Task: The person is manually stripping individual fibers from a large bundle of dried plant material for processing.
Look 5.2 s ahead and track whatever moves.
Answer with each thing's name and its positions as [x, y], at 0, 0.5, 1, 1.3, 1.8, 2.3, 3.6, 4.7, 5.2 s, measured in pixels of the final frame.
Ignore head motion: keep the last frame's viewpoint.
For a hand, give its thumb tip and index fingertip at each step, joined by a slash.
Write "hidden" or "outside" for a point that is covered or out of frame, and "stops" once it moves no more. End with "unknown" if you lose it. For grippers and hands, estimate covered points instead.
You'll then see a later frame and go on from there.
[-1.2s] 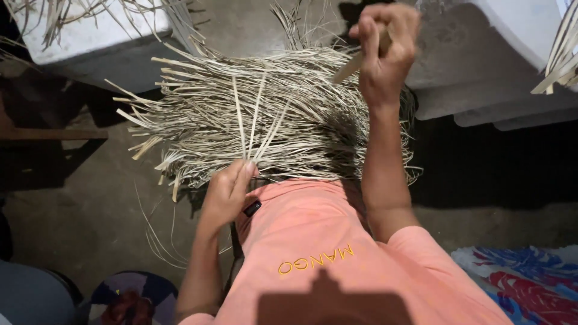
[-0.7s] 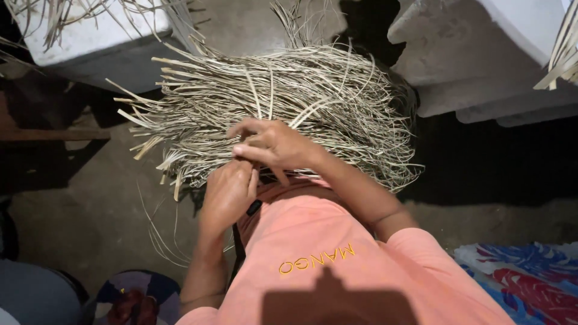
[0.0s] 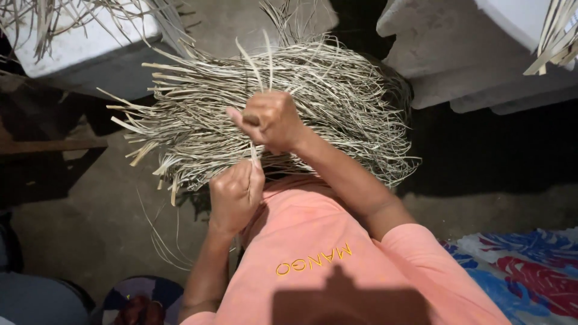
flat wooden scraping stick: [253, 121] [280, 100] [350, 62] [360, 63] [286, 147] [287, 167] [308, 132] [322, 96] [298, 134]
small bunch of dried fiber strips: [255, 140] [260, 133] [269, 123] [259, 121] [260, 124] [259, 125] [279, 115] [273, 145] [275, 134]
left hand: [257, 160]/[251, 185] [247, 204]/[241, 223] [196, 213]/[197, 220] [228, 172]/[229, 185] [243, 168]/[240, 186] [239, 161]/[243, 170] [262, 156]/[254, 173] [218, 231]/[220, 239] [271, 151]/[262, 127]
right hand: [232, 113]/[259, 129] [256, 56]/[272, 81] [341, 14]/[355, 39] [337, 33]/[343, 20] [272, 116]/[264, 130] [263, 157]/[249, 142] [308, 98]/[298, 114] [304, 56]/[313, 78] [272, 108]/[291, 115]

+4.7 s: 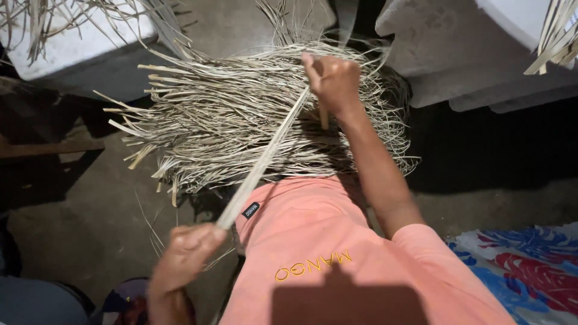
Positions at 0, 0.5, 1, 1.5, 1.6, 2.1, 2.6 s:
flat wooden scraping stick: [322, 97] [299, 136] [291, 124] [295, 133] [300, 129] [280, 130] [303, 120]
small bunch of dried fiber strips: [274, 147] [275, 137] [280, 137] [280, 135] [282, 133] [279, 141] [292, 143]
left hand: [219, 234]/[220, 242] [272, 153]/[262, 129] [273, 142]/[277, 142] [273, 144]/[277, 151] [271, 145]/[276, 150] [274, 149]/[272, 156] [285, 165]/[284, 180]
right hand: [304, 58]/[313, 80] [272, 110]/[292, 117] [268, 110]/[285, 122] [273, 101]/[285, 127] [280, 97]/[285, 122] [263, 121]/[280, 130] [281, 85]/[298, 101]

